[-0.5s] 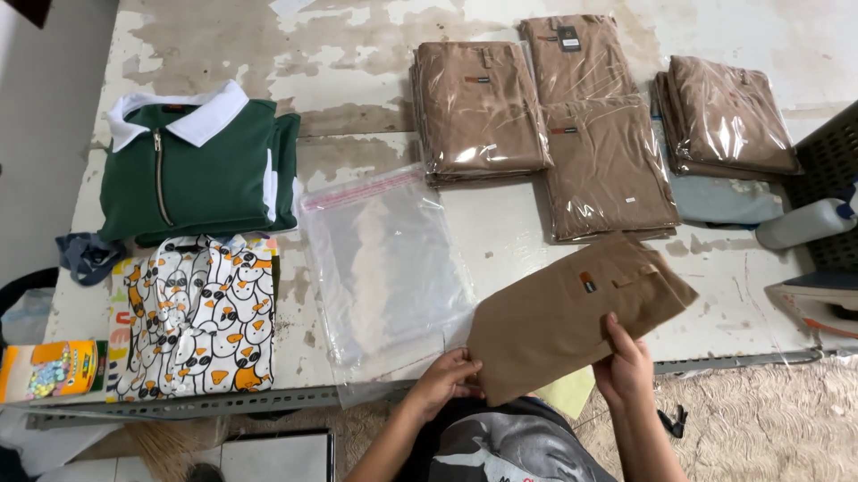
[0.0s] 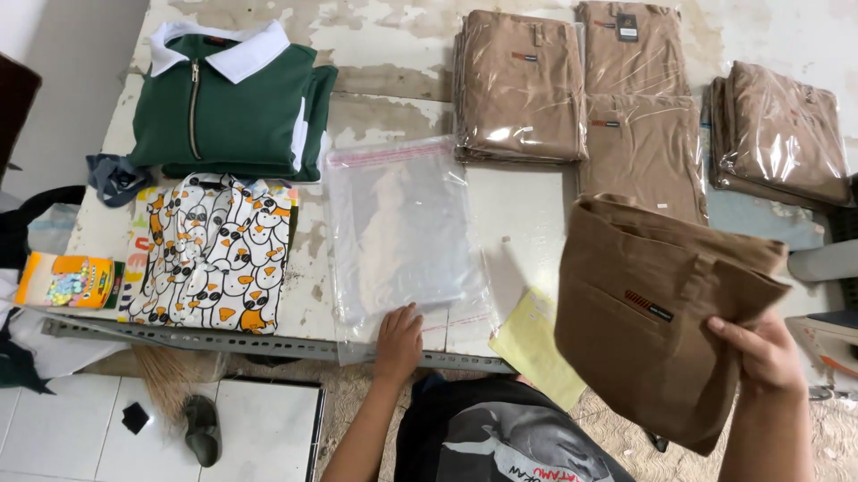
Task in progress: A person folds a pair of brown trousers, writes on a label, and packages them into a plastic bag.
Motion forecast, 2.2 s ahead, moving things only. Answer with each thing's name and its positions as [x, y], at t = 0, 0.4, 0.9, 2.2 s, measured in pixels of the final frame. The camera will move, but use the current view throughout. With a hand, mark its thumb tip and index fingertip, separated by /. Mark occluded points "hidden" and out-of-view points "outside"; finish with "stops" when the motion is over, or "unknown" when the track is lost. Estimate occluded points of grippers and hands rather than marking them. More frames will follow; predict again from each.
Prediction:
folded brown trousers: [660, 321] [562, 310] stops
left hand: [419, 333]/[422, 316] [428, 344]/[429, 333] [417, 328]/[418, 296] [397, 294]/[411, 290]
right hand: [709, 321]/[704, 294] [605, 291]/[620, 270] [598, 353]/[600, 342] [421, 342]/[415, 315]

